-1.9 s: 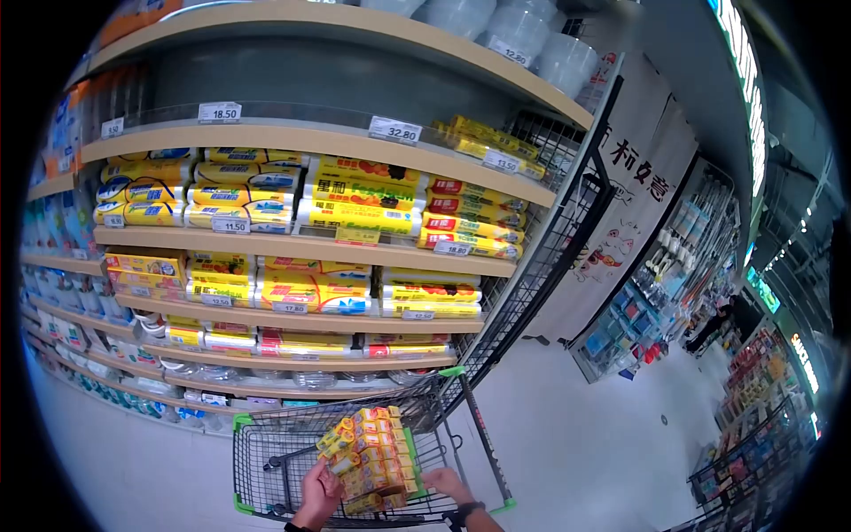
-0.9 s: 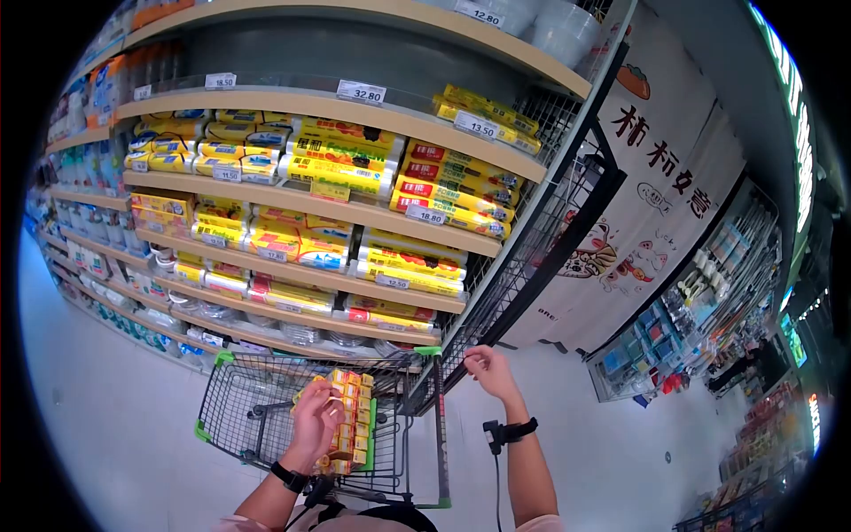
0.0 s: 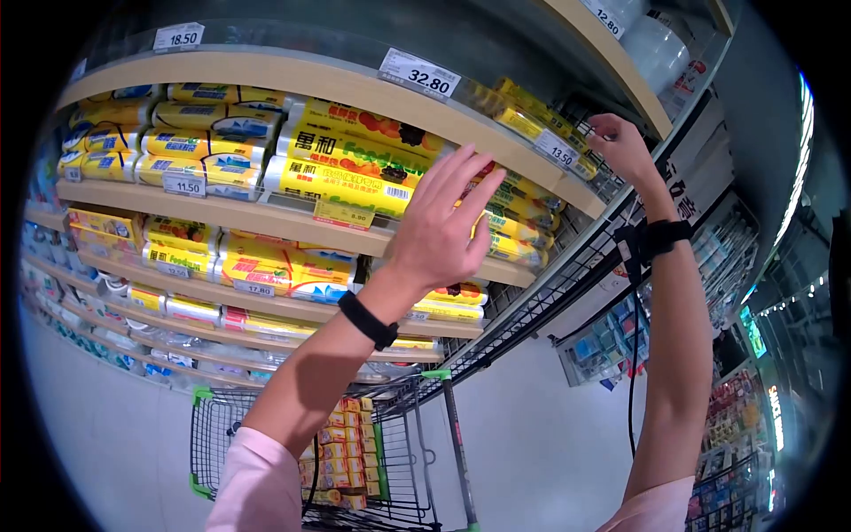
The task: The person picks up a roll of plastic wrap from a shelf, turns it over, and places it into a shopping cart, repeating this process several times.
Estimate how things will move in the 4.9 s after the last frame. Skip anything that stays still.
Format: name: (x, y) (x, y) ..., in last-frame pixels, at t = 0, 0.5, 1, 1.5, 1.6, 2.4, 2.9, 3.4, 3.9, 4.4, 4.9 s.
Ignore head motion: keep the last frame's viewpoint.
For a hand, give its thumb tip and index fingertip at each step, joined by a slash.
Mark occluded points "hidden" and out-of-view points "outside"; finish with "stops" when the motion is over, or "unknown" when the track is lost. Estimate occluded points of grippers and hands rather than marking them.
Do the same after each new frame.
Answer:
yellow plastic wrap roll: (543, 113) (543, 113) (544, 97) (576, 86) (610, 101) (560, 434) (424, 507) (299, 496) (247, 484) (240, 482) (226, 475)
left hand: (482, 217)/(500, 173) (488, 166)/(493, 129) (487, 165)/(492, 128) (493, 177)/(505, 139) (497, 186)/(510, 144) (502, 458)/(501, 430) outside outside/(244, 526) (177, 482)/(184, 481) (198, 479)/(211, 479) (181, 484)/(176, 463)
right hand: (589, 140)/(591, 122) (545, 108)/(542, 83) (531, 102)/(518, 78) (576, 101)/(575, 67) (608, 117)/(619, 81) (622, 448)/(623, 413) (480, 482)/(471, 455) (361, 480)/(355, 458) (316, 484)/(313, 459) (266, 503)/(263, 463) (273, 485)/(268, 456)

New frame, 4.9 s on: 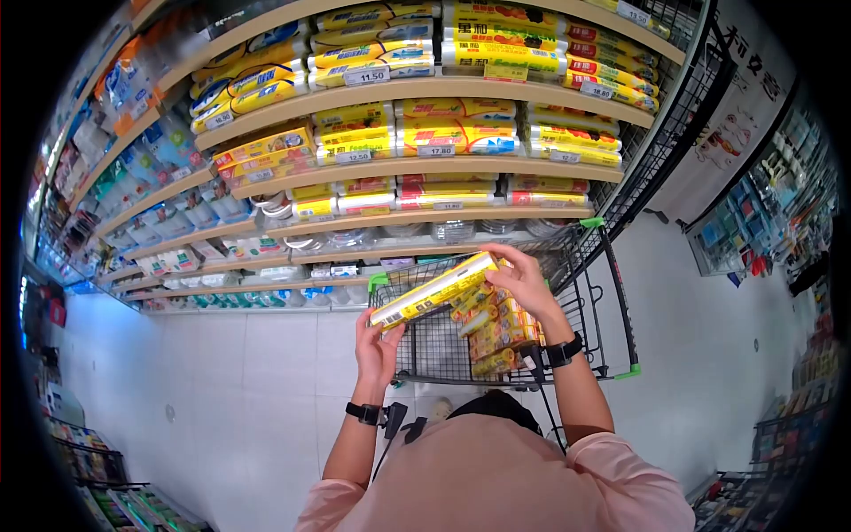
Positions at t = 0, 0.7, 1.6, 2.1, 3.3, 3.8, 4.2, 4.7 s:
yellow plastic wrap roll: (433, 291) (436, 296) (455, 318) (488, 342) stops
left hand: (378, 324)/(373, 308) (376, 320)/(368, 310) (394, 319)/(409, 329) (400, 345)/(398, 344) (449, 334)/(448, 329) (434, 346)/(436, 345) (474, 349)/(476, 346) (589, 328)/(594, 337)
right hand: (487, 274)/(481, 249) (499, 272)/(491, 258) (513, 297)/(509, 288) (495, 337)/(508, 325) (505, 320)/(506, 319) (524, 341)/(524, 350) (547, 345)/(548, 342) (616, 315)/(610, 314)

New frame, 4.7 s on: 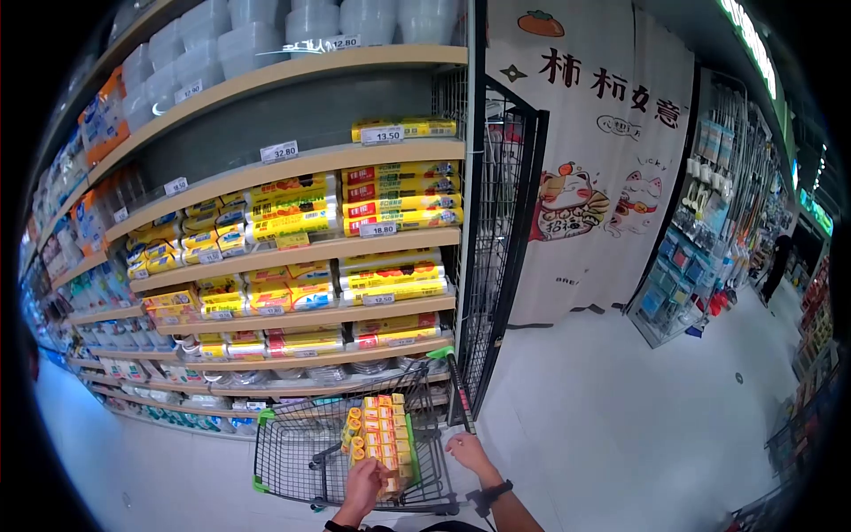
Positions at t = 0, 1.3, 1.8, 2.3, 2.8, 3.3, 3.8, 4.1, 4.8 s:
yellow plastic wrap roll: (406, 132) (406, 132) (392, 131) (384, 105) (394, 89) (446, 309) (417, 416) (390, 432) (319, 430)
left hand: (371, 458)/(378, 467) (333, 175)/(323, 166) (336, 171)/(323, 162) (338, 172)/(325, 163) (341, 197)/(330, 178) (356, 310)/(365, 297) (342, 417)/(362, 432) (322, 441)/(339, 456) (271, 433)/(275, 430)
right hand: (451, 443)/(446, 442) (364, 113)/(369, 107) (370, 138)/(369, 124) (365, 116)/(361, 98) (383, 99)/(393, 68) (506, 303)/(504, 291) (474, 390)/(467, 387) (452, 405)/(443, 407) (375, 410)/(373, 421)

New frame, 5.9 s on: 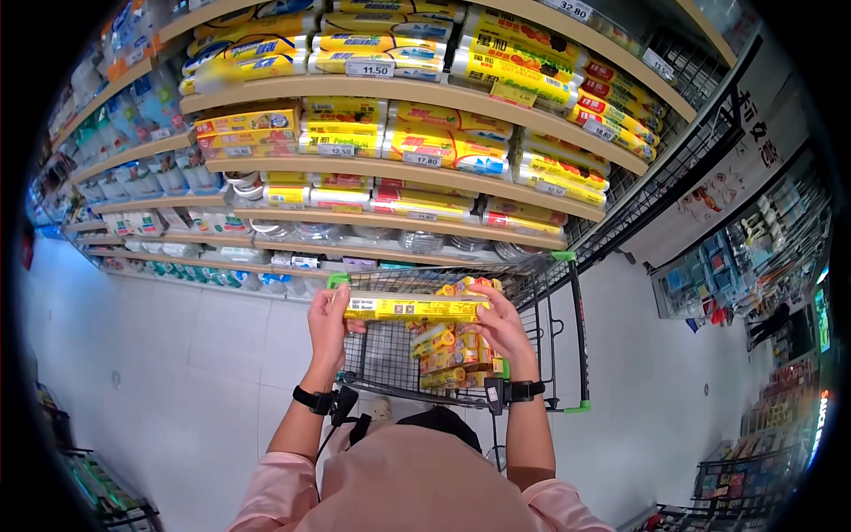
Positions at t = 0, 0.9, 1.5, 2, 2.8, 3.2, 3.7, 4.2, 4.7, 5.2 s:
yellow plastic wrap roll: (415, 309) (448, 303) (441, 299) (443, 296) (437, 301) stops
left hand: (343, 289)/(346, 295) (382, 379)/(381, 376) (398, 383)/(395, 381) (400, 374)/(397, 373) (375, 379)/(377, 374) (372, 371)/(375, 362) (385, 365)/(383, 368) (435, 364)/(436, 362) (549, 371)/(552, 361) (600, 257)/(610, 254)
right hand: (479, 305)/(472, 289) (446, 320)/(457, 308) (445, 320)/(445, 316) (445, 316)/(450, 304) (448, 310)/(451, 313) (445, 333)/(452, 334) (450, 380)/(454, 382) (487, 385)/(489, 384) (583, 354)/(572, 362) (636, 284)/(634, 275)

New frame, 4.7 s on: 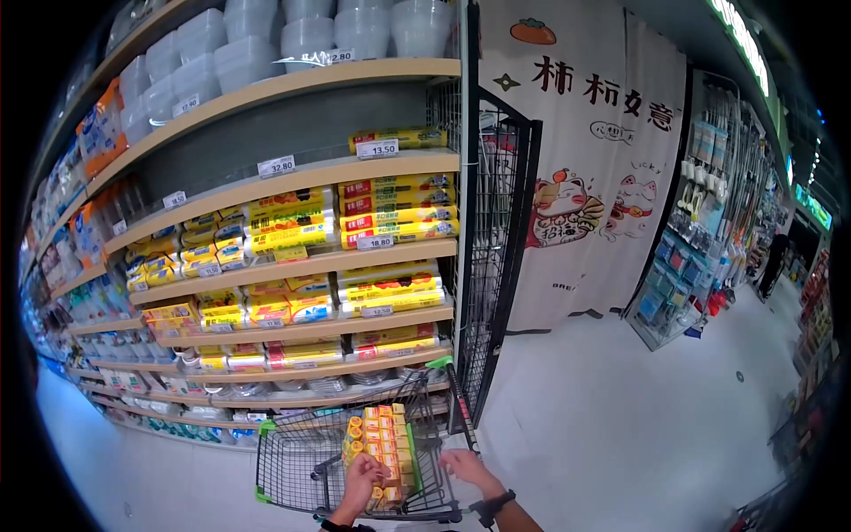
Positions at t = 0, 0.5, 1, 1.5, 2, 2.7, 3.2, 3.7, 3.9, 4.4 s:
yellow plastic wrap roll: (400, 141) (400, 141) (400, 141) (400, 141) (392, 141) (379, 106) (431, 156) (438, 389) (431, 408) (424, 421)
left hand: (377, 473)/(375, 464) (348, 363)/(353, 358) (317, 200)/(319, 184) (324, 187)/(316, 177) (324, 189)/(316, 177) (324, 190)/(319, 180) (328, 205)/(318, 183) (382, 401)/(363, 378) (382, 428)/(365, 412) (374, 458)/(365, 448)
right hand: (442, 453)/(440, 462) (456, 368)/(449, 360) (398, 165)/(404, 148) (355, 129)/(360, 121) (359, 155)/(359, 136) (352, 121)/(346, 102) (408, 175)/(435, 151) (496, 379)/(492, 371) (488, 394)/(482, 389) (444, 429)/(437, 419)

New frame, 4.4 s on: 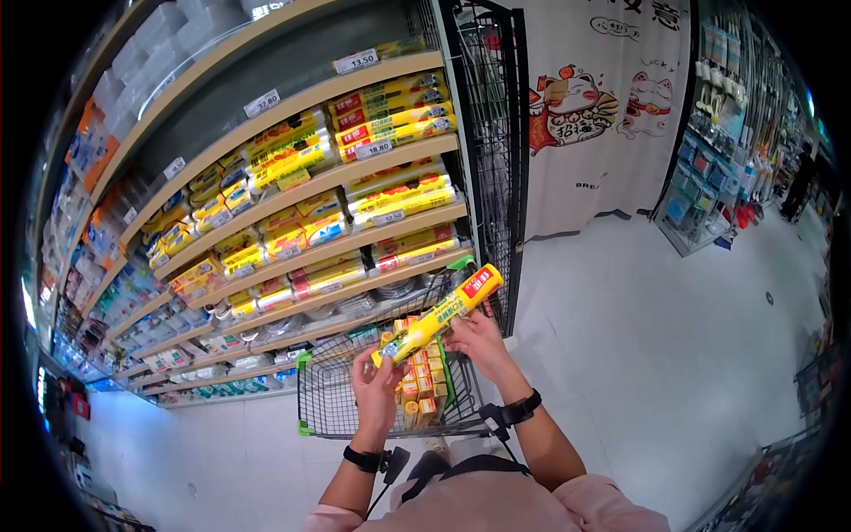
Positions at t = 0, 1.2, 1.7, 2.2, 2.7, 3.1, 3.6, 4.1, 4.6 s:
yellow plastic wrap roll: (437, 317) (313, 341) (283, 338) (284, 338) (296, 357) (298, 354) (299, 361) (333, 366) (374, 396)
left hand: (386, 359)/(378, 350) (293, 356)/(283, 330) (244, 339)/(237, 331) (229, 346)/(245, 344) (298, 375)/(302, 380) (278, 368)/(286, 369) (265, 378)/(253, 353) (283, 395)/(278, 386) (308, 405)/(305, 397)
right hand: (455, 321)/(449, 312) (309, 366)/(316, 337) (308, 347)/(317, 324) (321, 321)/(322, 314) (266, 346)/(270, 327) (294, 342)/(296, 320) (334, 336)/(330, 342) (356, 345)/(361, 345) (374, 391)/(386, 382)

